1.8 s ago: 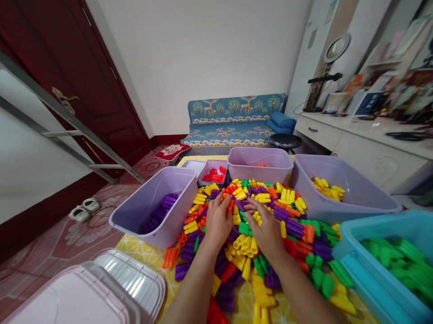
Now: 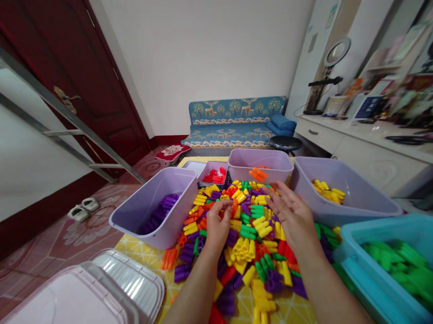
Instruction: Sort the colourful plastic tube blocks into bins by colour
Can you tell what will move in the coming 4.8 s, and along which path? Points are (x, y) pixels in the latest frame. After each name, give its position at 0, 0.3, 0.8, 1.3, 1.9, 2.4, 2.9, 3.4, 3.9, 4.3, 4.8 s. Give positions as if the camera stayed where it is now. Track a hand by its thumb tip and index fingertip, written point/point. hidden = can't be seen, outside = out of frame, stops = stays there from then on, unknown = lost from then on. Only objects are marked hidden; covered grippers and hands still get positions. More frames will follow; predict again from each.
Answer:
orange tube block: hidden (251, 186) (251, 186) (252, 187) (272, 166) hidden hidden hidden hidden hidden hidden
yellow tube block: hidden hidden hidden hidden hidden (252, 217) (262, 205) (256, 207) (354, 194) hidden hidden
yellow tube block: hidden hidden hidden hidden (240, 196) (240, 196) (240, 196) (240, 206) (237, 205) (241, 208) (251, 212)
left hand: (230, 207)/(234, 204) (233, 209)/(237, 203) (241, 216)/(244, 210) (239, 215)/(243, 211) (239, 214)/(243, 211) (241, 215)/(244, 208) (236, 206)/(240, 190) (238, 209)/(245, 203) (235, 205)/(232, 197) (240, 207)/(237, 199) (242, 207)/(244, 204)
right hand: (274, 199)/(272, 189) (267, 207)/(265, 202) (253, 209)/(252, 210) (251, 190)/(249, 188) (263, 210)/(262, 203) (255, 221)/(251, 214) (260, 209)/(261, 210) (256, 211)/(255, 211) (306, 193)/(301, 188) (244, 216)/(244, 203) (254, 215)/(251, 211)

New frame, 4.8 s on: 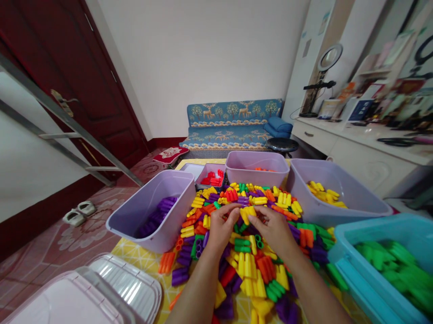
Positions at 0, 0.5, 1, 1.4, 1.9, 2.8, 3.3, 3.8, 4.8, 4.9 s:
yellow tube block: (248, 214) (331, 195) hidden hidden hidden hidden hidden hidden hidden hidden
purple tube block: hidden hidden (262, 215) (254, 216) (253, 217) (250, 210) (259, 203) (236, 204) hidden hidden
left hand: (239, 209)/(241, 206) (242, 212)/(244, 210) (249, 221)/(248, 207) (248, 217)/(247, 203) (226, 202)/(218, 188) (244, 213)/(245, 199) (245, 225)/(248, 217) (241, 205)/(238, 196) (233, 220)/(235, 203) (235, 223)/(240, 204)
right hand: (250, 217)/(247, 213) (279, 206)/(279, 202) (265, 225)/(257, 206) (249, 220)/(248, 200) (248, 218)/(249, 211) (249, 217)/(247, 203) (260, 207)/(258, 197) (249, 213)/(248, 201) (249, 222)/(250, 213) (247, 224)/(248, 212)

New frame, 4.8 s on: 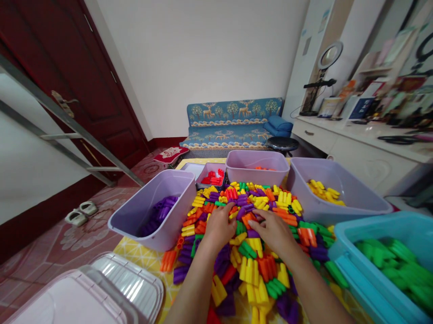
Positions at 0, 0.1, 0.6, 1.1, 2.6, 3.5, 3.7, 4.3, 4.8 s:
orange tube block: (249, 220) (250, 220) (259, 210) (263, 209) hidden hidden hidden hidden hidden
red tube block: (231, 193) (231, 193) (231, 193) (231, 193) (231, 193) (234, 199) (232, 203) (214, 177) hidden
left hand: (233, 219)/(235, 202) (236, 222)/(241, 203) (253, 217)/(246, 194) (246, 207)/(246, 203) (236, 208)/(238, 204) (234, 206)/(236, 193) (233, 208)/(235, 198) (225, 189)/(210, 171) (218, 201)/(208, 187)
right hand: (250, 221)/(250, 212) (248, 222)/(248, 210) (258, 210)/(257, 200) (260, 208)/(259, 200) (253, 218)/(252, 218) (252, 213)/(250, 211) stops

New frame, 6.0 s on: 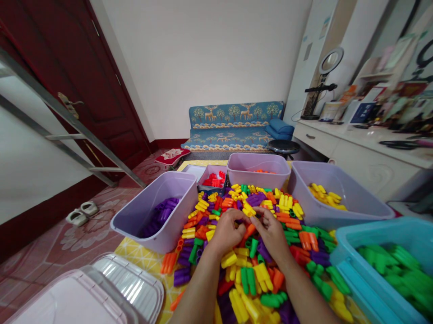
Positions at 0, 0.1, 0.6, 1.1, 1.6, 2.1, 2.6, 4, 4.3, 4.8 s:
yellow tube block: (248, 210) (248, 211) (251, 214) (340, 200) hidden hidden hidden hidden hidden hidden
purple tube block: hidden hidden (255, 201) (255, 201) (255, 201) (240, 212) (193, 188) hidden hidden hidden
left hand: (243, 225)/(251, 225) (249, 220)/(248, 226) (234, 211)/(236, 208) (236, 213)/(241, 210) (238, 217)/(243, 209) (242, 212)/(243, 204) (195, 192)/(186, 185) (245, 224)/(246, 208) (238, 224)/(243, 208) (239, 218)/(245, 209)
right hand: (252, 217)/(252, 210) (252, 217)/(253, 213) (256, 216)/(255, 212) (325, 199)/(328, 195) (250, 220)/(246, 211) (245, 219)/(246, 225) (242, 226)/(242, 227) (271, 228)/(253, 209) (263, 225)/(249, 209) (251, 218)/(249, 208)

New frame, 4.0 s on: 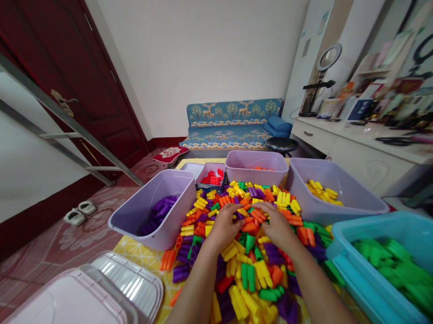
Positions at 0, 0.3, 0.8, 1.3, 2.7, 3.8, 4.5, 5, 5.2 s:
yellow tube block: (242, 212) (241, 213) (245, 212) (267, 195) hidden hidden hidden hidden hidden
left hand: (243, 221)/(245, 205) (237, 221)/(241, 205) (237, 215)/(243, 206) (234, 221)/(247, 212) (237, 221)/(242, 215) (238, 219)/(241, 210) (238, 218)/(241, 210) (212, 207)/(206, 196) (212, 211)/(203, 201)
right hand: (268, 224)/(251, 206) (261, 222)/(247, 206) (249, 215)/(247, 205) (270, 200)/(272, 192) (250, 219)/(247, 215) (267, 221)/(263, 209) (265, 207)/(267, 217) (293, 193)/(288, 188) (275, 198)/(272, 194)

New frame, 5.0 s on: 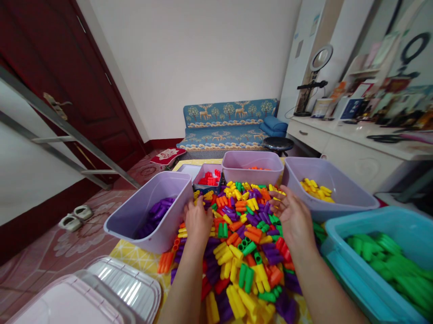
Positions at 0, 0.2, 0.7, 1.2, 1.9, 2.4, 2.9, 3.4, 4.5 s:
orange tube block: hidden hidden (254, 205) (249, 213) hidden hidden hidden hidden hidden
yellow tube block: hidden hidden hidden hidden (237, 202) (245, 213) hidden hidden hidden
left hand: (209, 208)/(202, 197) (208, 212)/(200, 202) (241, 222)/(245, 212) (242, 221)/(240, 201) (237, 205)/(236, 199) (242, 212)/(241, 204) (234, 216)/(236, 211) unknown
right hand: (287, 192)/(282, 187) (270, 197)/(267, 194) (256, 212)/(256, 197) (248, 218)/(243, 204) (247, 212)/(243, 201) (247, 216)/(247, 217) (269, 200)/(267, 197) (249, 222)/(243, 206) (262, 206)/(260, 196)

